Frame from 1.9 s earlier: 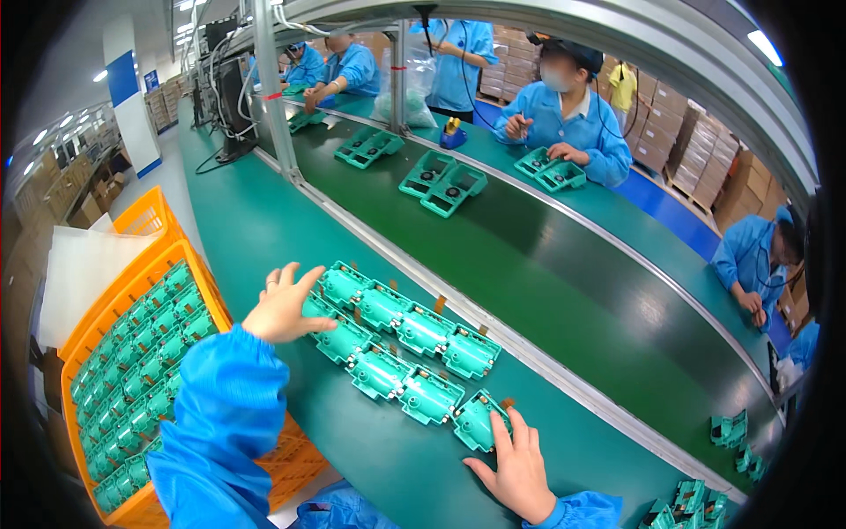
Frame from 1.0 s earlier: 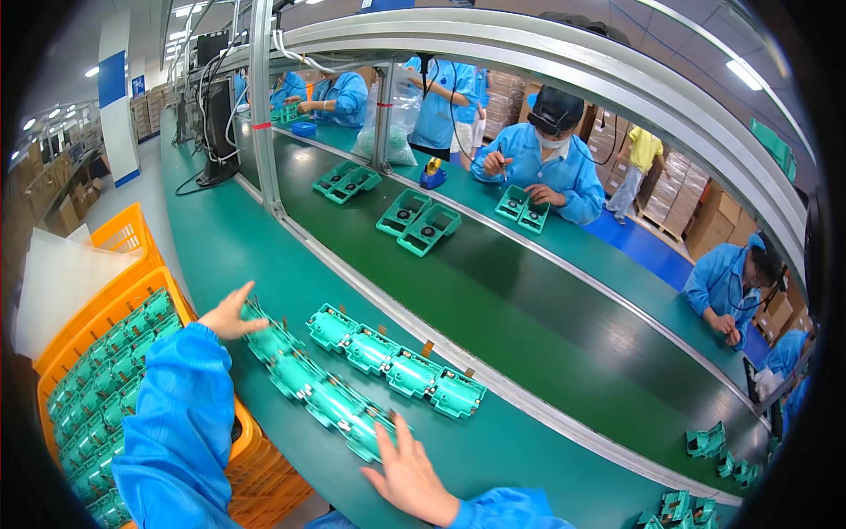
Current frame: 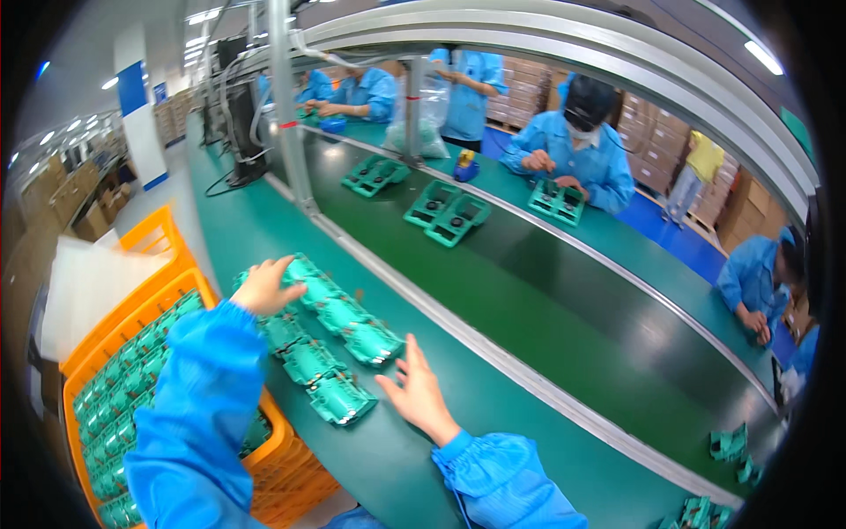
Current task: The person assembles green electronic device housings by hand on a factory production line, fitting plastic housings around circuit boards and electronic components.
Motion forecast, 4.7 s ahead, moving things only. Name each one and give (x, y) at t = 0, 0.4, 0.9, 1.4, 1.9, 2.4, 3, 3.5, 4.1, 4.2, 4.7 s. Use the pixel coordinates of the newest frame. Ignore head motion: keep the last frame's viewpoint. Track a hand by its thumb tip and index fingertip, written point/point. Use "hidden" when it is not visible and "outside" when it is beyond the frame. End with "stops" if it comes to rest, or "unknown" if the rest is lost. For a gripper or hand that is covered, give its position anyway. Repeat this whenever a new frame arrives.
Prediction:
green plastic housing: (301, 272) (280, 265) stops
green plastic housing: (321, 294) (297, 285) stops
green plastic housing: (342, 315) (320, 308) stops
green plastic housing: (374, 343) (349, 334) stops
green plastic housing: hidden (728, 423) (715, 432) (663, 461) (609, 458) (597, 448) (586, 452) (585, 454) (588, 460) (584, 457) (581, 459)
left hand: (306, 296)/(292, 262) (450, 443)/(480, 392) (556, 471)/(583, 441) (582, 499)/(598, 479) (552, 455)/(564, 437) (562, 490)/(561, 434) (561, 486)/(554, 435) (560, 495)/(555, 438) (561, 496)/(558, 439) (562, 491)/(556, 440) (559, 484)/(555, 444)
right hand: (383, 381)/(416, 339) (581, 437)/(589, 405) (697, 445)/(723, 431) (589, 508)/(664, 449) (598, 475)/(590, 455) (568, 488)/(575, 460) (560, 495)/(579, 459) (556, 499)/(586, 460) (567, 499)/(587, 465) (569, 495)/(583, 464) (570, 490)/(577, 467)

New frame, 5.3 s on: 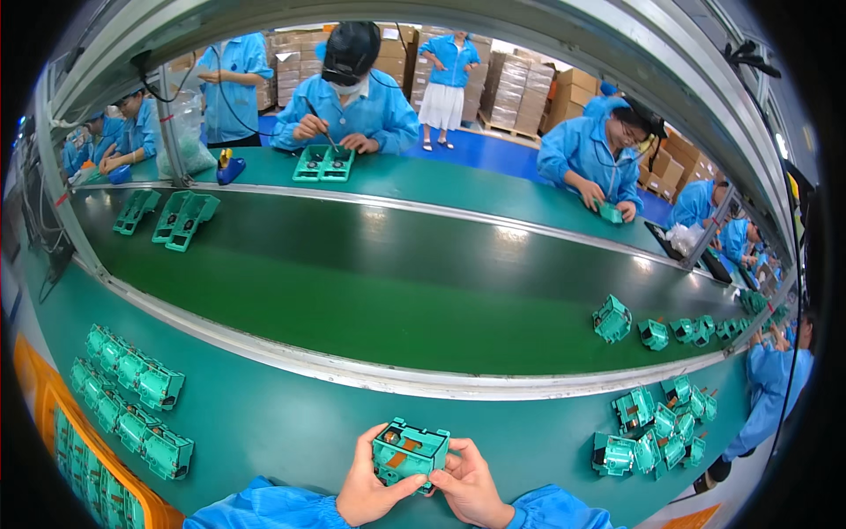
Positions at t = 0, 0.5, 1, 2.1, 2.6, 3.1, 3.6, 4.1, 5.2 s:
green plastic housing: (410, 455) (372, 452) (194, 418) (184, 412) stops
green plastic housing: (612, 319) (612, 319) (612, 319) (578, 317) (424, 445) (419, 440) (422, 446) (417, 455) (416, 462)
left hand: (423, 477)/(393, 427) (381, 465)/(345, 418) (222, 486)/(171, 453) (404, 475)/(405, 438) (386, 457)/(403, 426) (379, 451)/(396, 428) (375, 462)/(387, 428) (373, 471)/(378, 437) (369, 468)/(374, 448)
right hand: (433, 478)/(433, 440) (387, 473)/(396, 430) (221, 440)/(221, 392) (577, 324)/(596, 316) (467, 457)/(449, 451) (457, 450)/(440, 439) (455, 451)/(431, 440) (457, 465)/(431, 442) (472, 445)/(433, 439)

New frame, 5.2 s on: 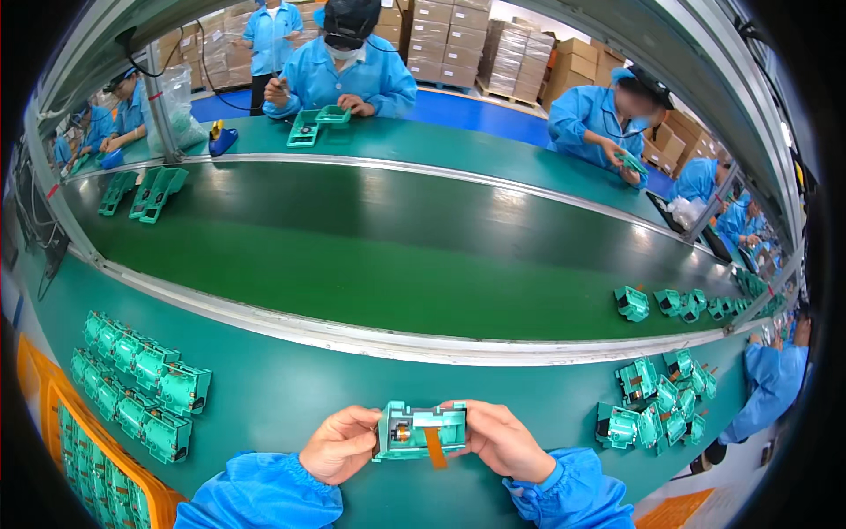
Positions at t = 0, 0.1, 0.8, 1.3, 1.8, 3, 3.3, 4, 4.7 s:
green plastic housing: (422, 432) (429, 435) (315, 426) (233, 393) stops
green plastic housing: (632, 304) (632, 304) (632, 304) (632, 304) (616, 302) (421, 420) stops
left hand: (373, 439)/(378, 418) (376, 441)/(382, 423) (290, 437)/(278, 408) (256, 427)/(231, 374) (353, 434)/(346, 383) (381, 420)/(406, 396) (381, 423)/(406, 398) (385, 428)/(407, 403) (388, 419)/(409, 396)
right hand: (480, 413)/(439, 407) (471, 409)/(440, 411) (329, 460)/(330, 394) (443, 365)/(452, 317) (606, 310)/(632, 290) (460, 431)/(437, 401) (463, 431)/(438, 401) (469, 418)/(437, 404) (462, 413)/(444, 395)

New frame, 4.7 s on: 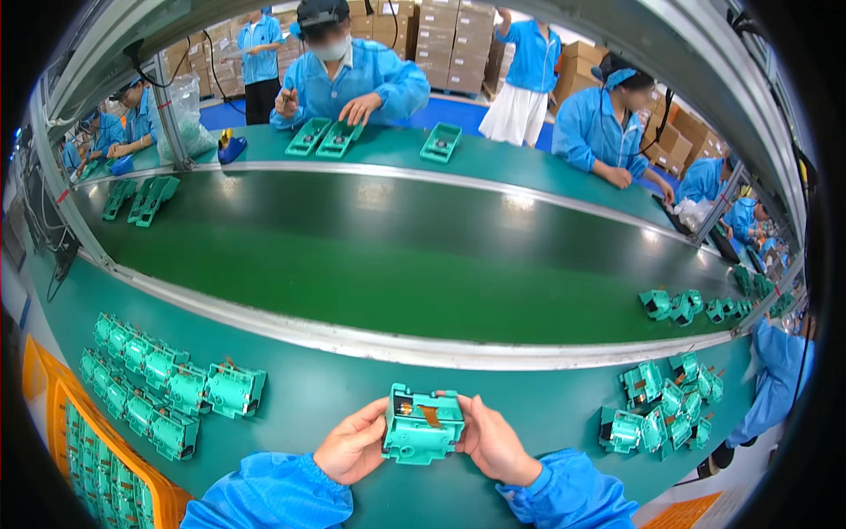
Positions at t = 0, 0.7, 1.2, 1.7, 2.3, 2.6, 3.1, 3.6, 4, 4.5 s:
green plastic housing: (423, 426) (417, 421) (419, 425) (319, 473) (209, 447) stops
green plastic housing: (656, 304) (656, 304) (656, 304) (656, 304) (656, 304) (656, 304) (640, 300) (638, 290) (521, 443) (419, 433)
left hand: (386, 420)/(407, 398) (379, 424)/(405, 396) (381, 425)/(404, 397) (257, 478)/(235, 451) (198, 468)/(153, 451) (255, 475)/(197, 444) (390, 461)/(381, 417) (401, 452)/(395, 413) (444, 484)/(444, 435) unknown
right hand: (459, 415)/(442, 397) (453, 425)/(431, 397) (441, 447)/(447, 384) (344, 497)/(338, 449) (271, 501)/(252, 455) (458, 405)/(465, 367) (622, 315)/(645, 305) (625, 304)/(652, 285) (485, 477)/(536, 382) (462, 426)/(436, 407)

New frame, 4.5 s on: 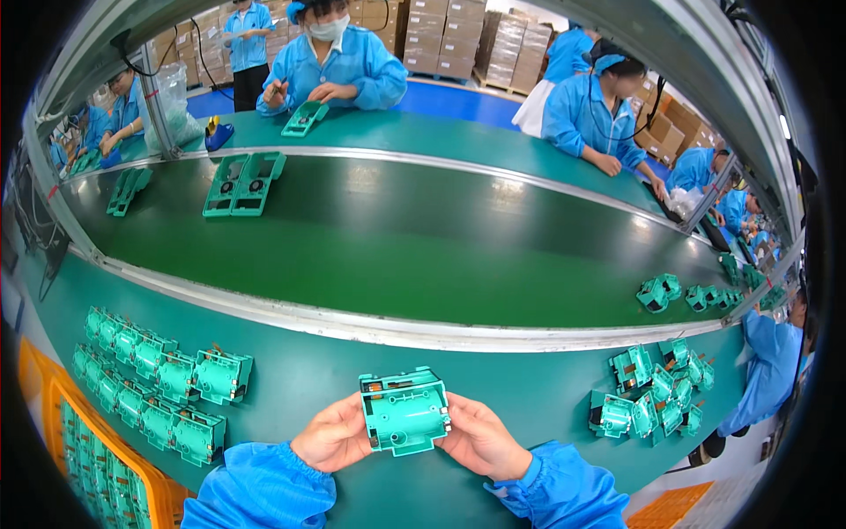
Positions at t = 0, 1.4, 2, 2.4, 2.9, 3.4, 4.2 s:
green plastic housing: (404, 411) (414, 402) (419, 414) (376, 421) (274, 390) stops
green plastic housing: (652, 296) (652, 296) (652, 296) (652, 296) (652, 296) (652, 296) (634, 286)
right hand: (451, 406)/(425, 387) (441, 445)/(430, 388) (452, 395)/(432, 390) (394, 463)/(397, 383) (296, 422)/(295, 361) (617, 347)/(634, 311) (627, 317)/(650, 266)

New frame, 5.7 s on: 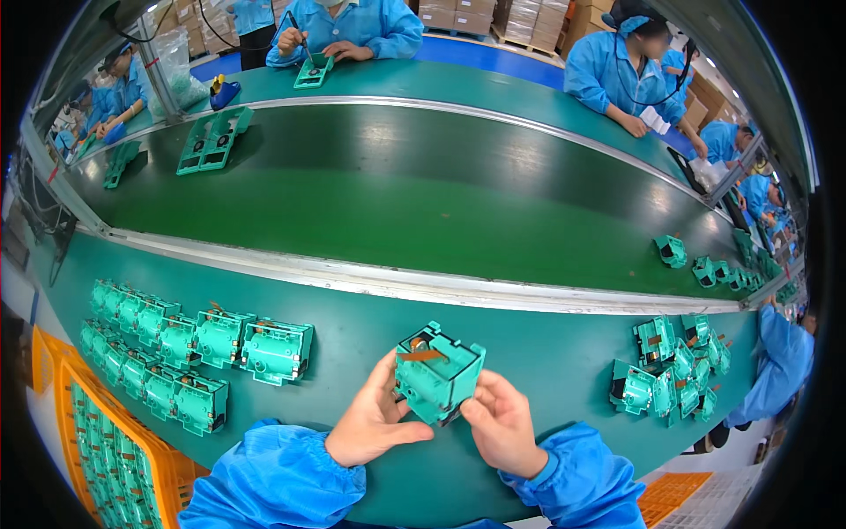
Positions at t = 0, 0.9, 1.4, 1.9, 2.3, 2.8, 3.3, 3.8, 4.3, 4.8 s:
green plastic housing: (137, 376) (137, 376) (137, 376) (137, 376) (137, 376) (137, 376) (136, 369) (113, 348) hidden hidden
green plastic housing: (164, 390) (164, 390) (164, 390) (164, 390) (164, 390) (164, 390) (162, 386) (131, 363) hidden hidden
green plastic housing: (103, 295) (103, 295) (103, 295) (103, 295) (103, 295) (103, 295) (99, 294) (87, 287) hidden hidden
green plastic housing: (116, 304) (116, 304) (116, 304) (116, 304) (116, 304) (116, 304) (112, 303) (97, 294) hidden hidden
green plastic housing: (132, 313) (132, 313) (132, 313) (132, 313) (132, 313) (132, 313) (126, 314) (107, 302) hidden hidden
green plastic housing: (152, 323) (152, 323) (152, 323) (152, 323) (152, 323) (152, 323) (150, 323) (123, 309) hidden hidden
green plastic housing: (180, 340) (180, 340) (180, 340) (180, 340) (180, 340) (180, 340) (178, 341) (142, 322) hidden hidden
green plastic housing: (221, 337) (221, 337) (221, 337) (221, 337) (221, 337) (221, 337) (225, 338) (192, 314) (147, 315) (147, 315)
green plastic housing: (201, 402) (201, 402) (201, 402) (201, 402) (201, 402) (201, 402) (204, 397) (170, 370) (134, 364) (134, 364)
green plastic housing: (276, 352) (276, 352) (276, 352) (276, 352) (276, 352) (283, 350) (297, 341) (251, 317) (181, 324) (181, 324)
green plastic housing: (438, 374) (423, 409) (263, 426) (250, 408) (240, 406) (249, 408) (266, 397) (220, 370) (166, 371) (166, 371)
left hand: (423, 413)/(415, 344) (358, 415)/(428, 390) (296, 454)/(253, 411) (280, 433)/(220, 389) (154, 387)/(104, 365) (105, 320)/(94, 311) (123, 304)/(112, 293) (92, 290)/(84, 288) (111, 275)/(103, 251) (585, 282)/(579, 223)
right hand: (467, 406)/(458, 372) (429, 472)/(484, 363) (444, 440)/(463, 362) (445, 434)/(442, 389) (339, 436)/(319, 346) (284, 448)/(255, 375) (260, 436)/(247, 368) (203, 412)/(197, 348) (257, 448)/(239, 386) (468, 447)/(471, 415)

